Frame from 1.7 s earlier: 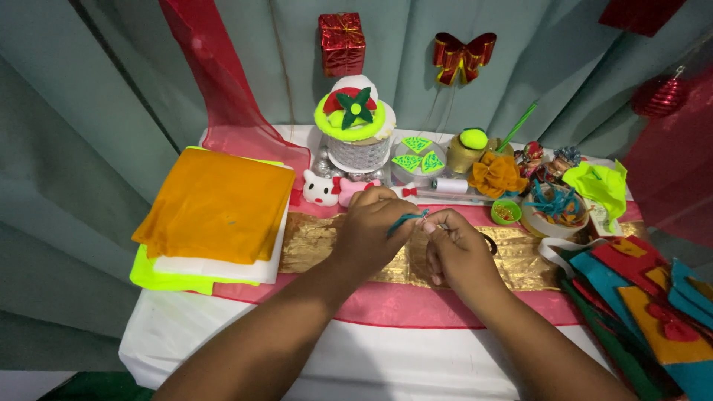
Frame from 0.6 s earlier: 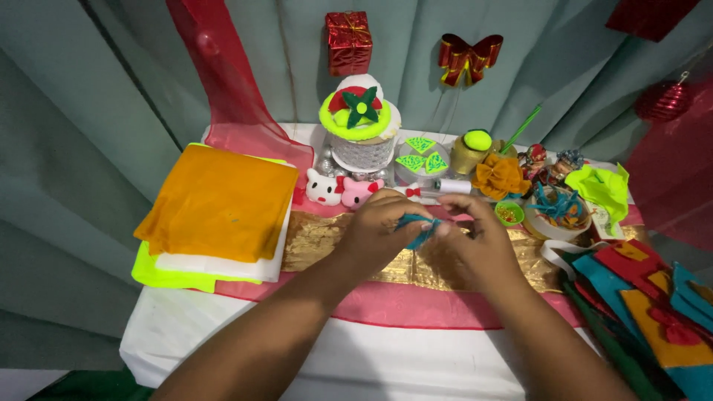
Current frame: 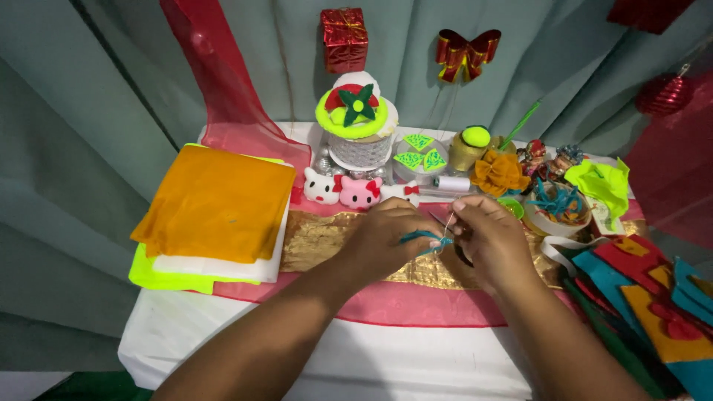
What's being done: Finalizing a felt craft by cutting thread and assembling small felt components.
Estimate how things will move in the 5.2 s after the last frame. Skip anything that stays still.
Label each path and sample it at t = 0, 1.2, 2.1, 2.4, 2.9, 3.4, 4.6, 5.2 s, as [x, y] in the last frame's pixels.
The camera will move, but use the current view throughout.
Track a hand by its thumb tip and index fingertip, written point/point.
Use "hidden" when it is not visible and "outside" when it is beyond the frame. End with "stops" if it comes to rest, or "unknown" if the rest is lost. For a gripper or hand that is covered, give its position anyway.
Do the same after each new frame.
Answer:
small teal felt piece: [429, 239] [432, 244] [438, 253] [438, 255] [438, 257] [439, 260] [412, 219] [409, 215]
needle with white thread: [450, 216] [471, 198] [512, 181] [517, 179] [519, 179] [521, 178] [454, 206] [430, 214]
left hand: [436, 240]/[444, 233] [436, 245]/[446, 241] [447, 255]/[454, 252] [446, 258]/[453, 254] [449, 262]/[454, 256] [448, 264]/[453, 258] [424, 220]/[427, 214] [415, 211]/[418, 203]
right hand: [457, 203]/[452, 206] [473, 187]/[473, 179] [520, 172]/[522, 165] [524, 170]/[527, 164] [527, 170]/[528, 163] [529, 170]/[531, 165] [463, 204]/[456, 198] [434, 216]/[430, 210]

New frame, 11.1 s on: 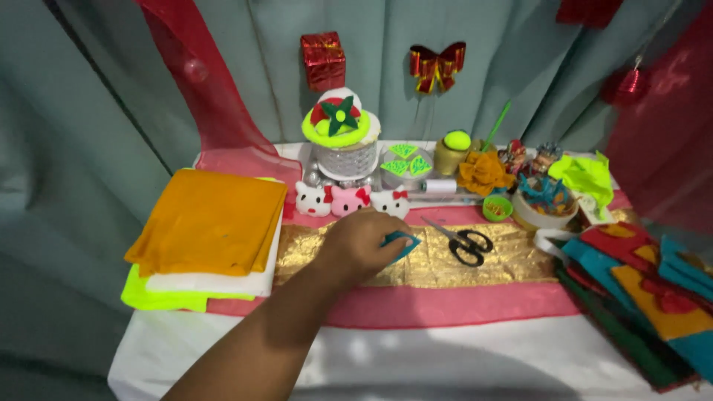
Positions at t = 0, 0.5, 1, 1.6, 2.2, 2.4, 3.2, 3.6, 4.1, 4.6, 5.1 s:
small teal felt piece: [403, 243] [405, 241] [398, 239] [392, 228] [395, 231] [393, 228] [390, 213] [393, 215] [395, 216] stops
left hand: [403, 239]/[408, 235] [406, 238]/[408, 235] [400, 241]/[403, 233] [389, 224]/[398, 217] [390, 224]/[398, 217] [386, 221]/[394, 214] [389, 216]/[394, 207] [390, 219]/[396, 209] [391, 219]/[397, 211] [396, 220]/[400, 214] [397, 222]/[402, 216]

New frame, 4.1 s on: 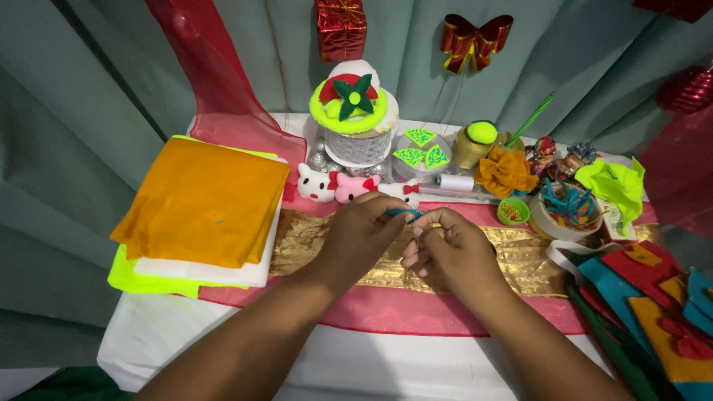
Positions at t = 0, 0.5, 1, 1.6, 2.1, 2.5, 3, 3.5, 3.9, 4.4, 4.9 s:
small teal felt piece: [405, 212] [408, 214] [409, 216] [402, 208] [400, 206] [398, 206] [409, 223] [411, 222] [415, 226] stops
needle with white thread: [416, 221] [416, 223] [417, 225] [410, 226] [408, 220] [447, 209] [460, 206] [446, 206] [422, 222] [427, 223] [443, 207]
left hand: [400, 215]/[408, 206] [406, 217]/[412, 210] [407, 219]/[413, 213] [401, 215]/[406, 204] [406, 213]/[413, 205] [402, 211]/[405, 202] [409, 231]/[416, 222] [406, 228]/[416, 218] [408, 231]/[419, 222] stops
right hand: [419, 232]/[412, 229] [420, 232]/[413, 229] [420, 232]/[414, 229] [415, 239]/[421, 210] [401, 254]/[397, 237] [454, 215]/[449, 208] [467, 194]/[467, 188] [470, 214]/[448, 195] [436, 215]/[428, 203] [436, 221]/[431, 219] [456, 205]/[456, 204]

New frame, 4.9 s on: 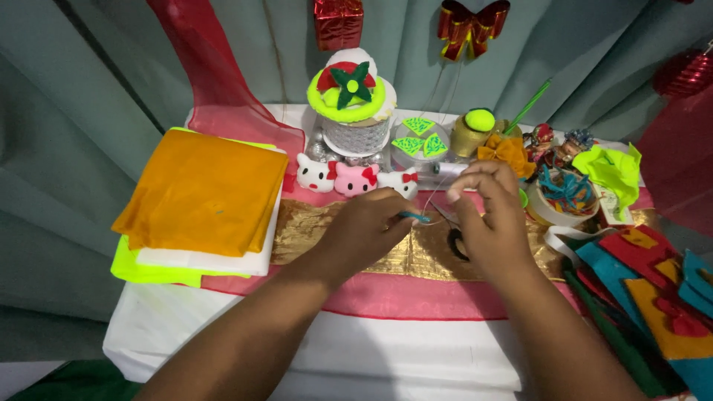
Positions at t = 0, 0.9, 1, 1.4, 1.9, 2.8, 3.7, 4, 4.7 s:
small teal felt piece: [414, 216] [403, 203] [403, 201] [403, 201] [385, 182] [379, 173] [386, 179] stops
needle with white thread: [441, 194] [463, 213] [458, 212] [423, 209] [398, 226] [379, 249] [376, 270] [374, 276] [375, 279]
left hand: [411, 220]/[417, 212] [400, 208]/[410, 198] [401, 205]/[410, 195] [402, 202]/[412, 190] [383, 181]/[393, 168] [378, 176]/[384, 160] [385, 180]/[391, 161] [385, 180]/[392, 162] [379, 183]/[394, 167]
right hand: [454, 192]/[454, 190] [488, 179]/[483, 174] [473, 181]/[466, 177] [434, 217]/[423, 212] [408, 238]/[402, 199] [387, 258]/[376, 247] [385, 277]/[373, 270] [381, 282]/[371, 277] [380, 284]/[372, 284]

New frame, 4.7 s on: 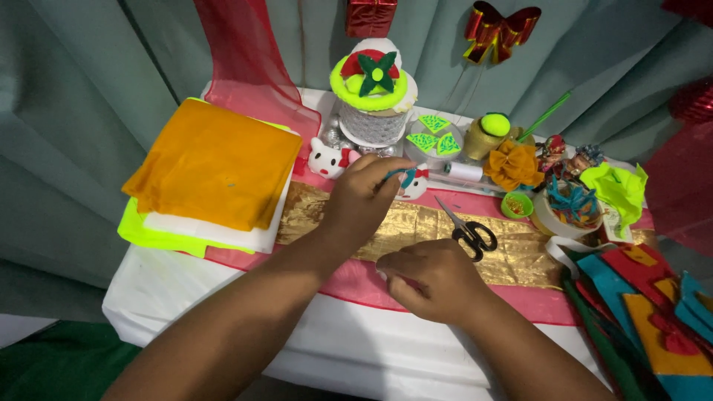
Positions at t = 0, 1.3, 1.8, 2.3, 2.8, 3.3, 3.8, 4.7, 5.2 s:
right hand: [387, 273]/[378, 273] [387, 270]/[379, 273] [387, 273]/[375, 273] [386, 275]/[373, 273] [392, 277]/[376, 278] [393, 278]/[375, 280] [398, 274]/[383, 274] [392, 279]/[378, 284] [388, 280]/[374, 288]

